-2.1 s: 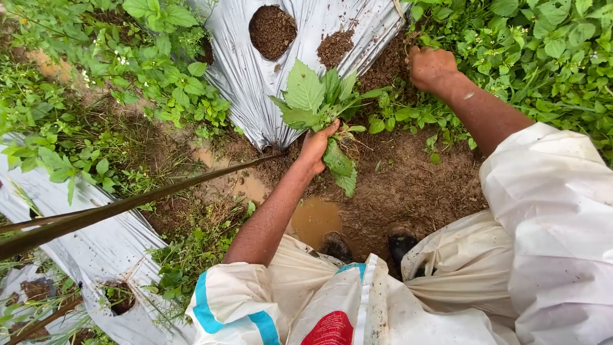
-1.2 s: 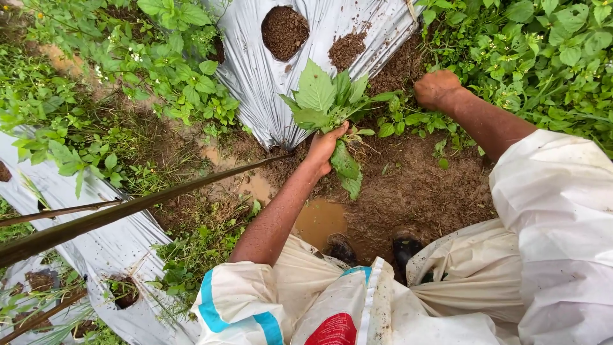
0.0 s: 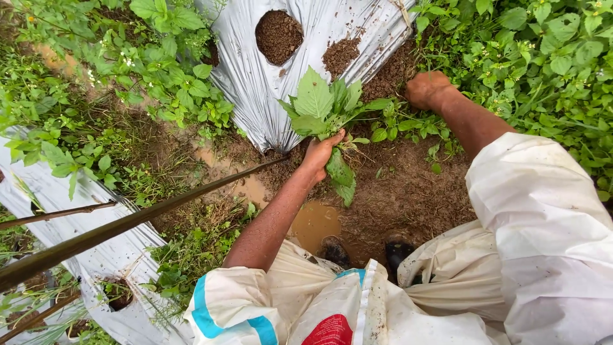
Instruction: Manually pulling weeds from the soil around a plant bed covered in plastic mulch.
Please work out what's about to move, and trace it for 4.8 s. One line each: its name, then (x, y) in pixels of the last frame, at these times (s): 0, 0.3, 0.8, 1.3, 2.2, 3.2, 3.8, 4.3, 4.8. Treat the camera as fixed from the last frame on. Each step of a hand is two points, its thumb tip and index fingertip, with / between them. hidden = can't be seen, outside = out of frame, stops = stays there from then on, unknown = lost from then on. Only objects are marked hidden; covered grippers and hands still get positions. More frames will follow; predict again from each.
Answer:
bunch of broad-leaved weeds: (329, 121) (330, 119) (333, 118) (334, 116) (330, 116) (329, 113) (330, 115) (328, 113) (339, 111)
small weed with muddy roots: (410, 82) (411, 82) (417, 98) (410, 82) (419, 75) (401, 76) (400, 85) (392, 91) (359, 165)
left hand: (342, 133)/(349, 140) (347, 130)/(353, 137) (349, 126)/(355, 133) (349, 125)/(356, 132) (346, 129)/(349, 134) (346, 122)/(349, 129) (341, 128)/(348, 134) (342, 125)/(339, 128) (354, 126)/(351, 125)
right hand: (410, 96)/(421, 103) (407, 97)/(419, 103) (418, 108)/(433, 118) (413, 85)/(431, 98) (417, 77)/(434, 90) (406, 65)/(416, 82) (409, 71)/(414, 85) (389, 84)/(410, 97) (354, 141)/(378, 143)

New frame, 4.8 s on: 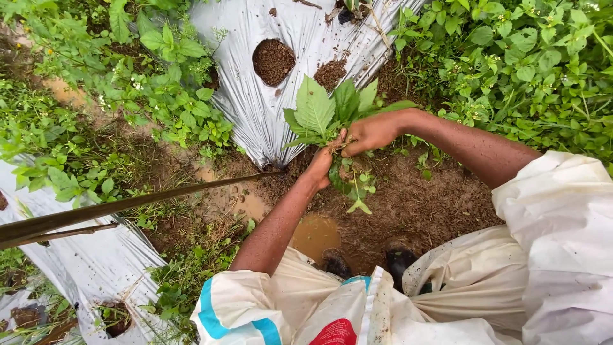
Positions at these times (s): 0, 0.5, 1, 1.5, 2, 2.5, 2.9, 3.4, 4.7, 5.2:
bunch of broad-leaved weeds: (331, 125) (333, 131) (320, 130) (311, 130) (308, 132) (307, 131) (314, 140) hidden hidden hidden
small leafy weed: hidden hidden hidden hidden hidden hidden (382, 134) (382, 134) (382, 134) (384, 148)
left hand: (346, 136)/(344, 138) (358, 158)/(357, 154) (338, 140)/(339, 142) (327, 134)/(333, 132) (324, 142)/(325, 140) (329, 138)/(319, 143) (338, 154)/(309, 159) unknown
right hand: (346, 150)/(369, 151) (346, 139)/(359, 142) (339, 120)/(338, 116) (334, 129)/(330, 128) (339, 148)/(331, 145) (336, 133)/(343, 127) (393, 106)/(398, 91) (385, 136)/(392, 113) (349, 134)/(371, 106) (371, 140)/(386, 124)

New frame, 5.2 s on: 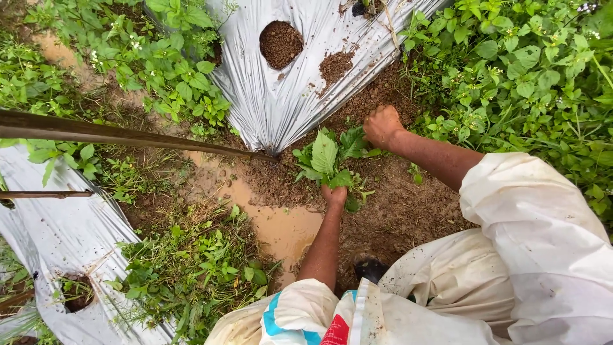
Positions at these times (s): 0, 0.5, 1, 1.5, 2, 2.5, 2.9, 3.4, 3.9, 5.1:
small leafy weed: (377, 149) (386, 149) (389, 143) (385, 146) (389, 148) (389, 148) (389, 149) (385, 150) (395, 149) (411, 124)
right hand: (366, 140)/(382, 126) (380, 131)/(385, 134) (364, 119)/(379, 134) (366, 127)/(376, 129) (374, 129)/(381, 135) (374, 130)/(382, 136) (375, 132)/(384, 138) (382, 141)/(390, 146) (377, 136)/(386, 143) (407, 104)/(417, 112)

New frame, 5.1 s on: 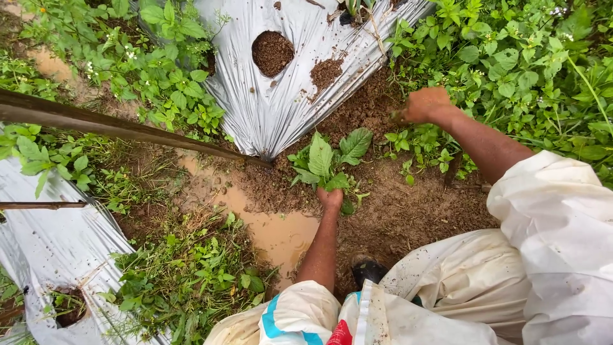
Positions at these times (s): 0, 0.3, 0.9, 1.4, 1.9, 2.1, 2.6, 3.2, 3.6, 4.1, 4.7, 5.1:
bunch of broad-leaved weeds: hidden hidden hidden hidden (337, 163) (336, 165) (339, 164) (338, 167) (355, 175) (349, 179) (330, 178) (330, 177)
small leafy weed: (402, 129) (396, 129) (397, 124) (394, 161) (372, 174) (367, 176) hidden hidden hidden hidden hidden hidden
right hand: (397, 110)/(407, 118) (385, 112)/(393, 122) (390, 115)/(402, 121) (372, 158)/(387, 160) (344, 168)/(357, 176) (349, 158)/(358, 171) (350, 163)/(355, 165) (357, 176)/(354, 177) (360, 129)/(364, 118) (363, 140)/(380, 119) (384, 147)/(398, 128) (393, 143)/(400, 134)

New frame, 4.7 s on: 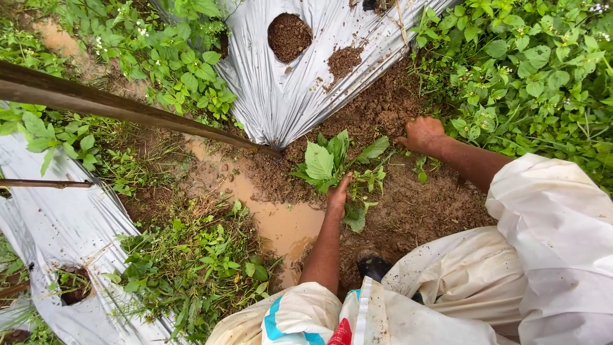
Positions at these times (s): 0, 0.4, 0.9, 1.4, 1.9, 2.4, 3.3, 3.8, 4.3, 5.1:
thin weed sprig with roots: hidden (409, 141) (408, 142) (404, 143) (409, 147) (389, 122) (375, 189) hidden hidden hidden
left hand: (347, 174)/(347, 177) (352, 172)/(346, 176) (352, 172)/(344, 178) (352, 171)/(338, 179) (350, 174)/(340, 181) (349, 171)/(338, 180) (359, 177)/(354, 191) (355, 179)/(353, 186) (345, 179)/(346, 180) (346, 179)/(347, 183)
right hand: (398, 142)/(414, 124) (407, 139)/(414, 130) (415, 143)/(423, 141) (417, 142)/(423, 148) (403, 145)/(416, 148) (383, 127)/(386, 139) (363, 176)/(359, 172) (384, 148)/(386, 128) (407, 150)/(408, 141) (384, 134)/(380, 133)

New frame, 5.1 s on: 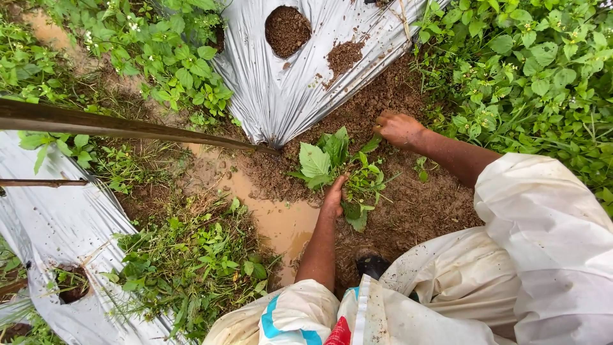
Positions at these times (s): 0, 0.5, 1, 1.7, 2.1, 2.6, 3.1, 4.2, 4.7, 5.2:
left hand: (344, 177)/(345, 181) (346, 176)/(347, 182) (347, 175)/(348, 180) (347, 175)/(347, 183) (348, 175)/(348, 181) (347, 174)/(347, 181) (345, 173)/(346, 180) (341, 173)/(338, 185) (343, 173)/(329, 187) (343, 172)/(329, 185)
right hand: (384, 132)/(379, 131) (379, 133)/(372, 134) (376, 127)/(377, 129) (381, 131)/(386, 135) (380, 132)/(384, 137) (387, 147)/(395, 151) (401, 137)/(413, 141) (356, 148)/(377, 136) (365, 152)/(374, 138) (352, 160)/(358, 158)

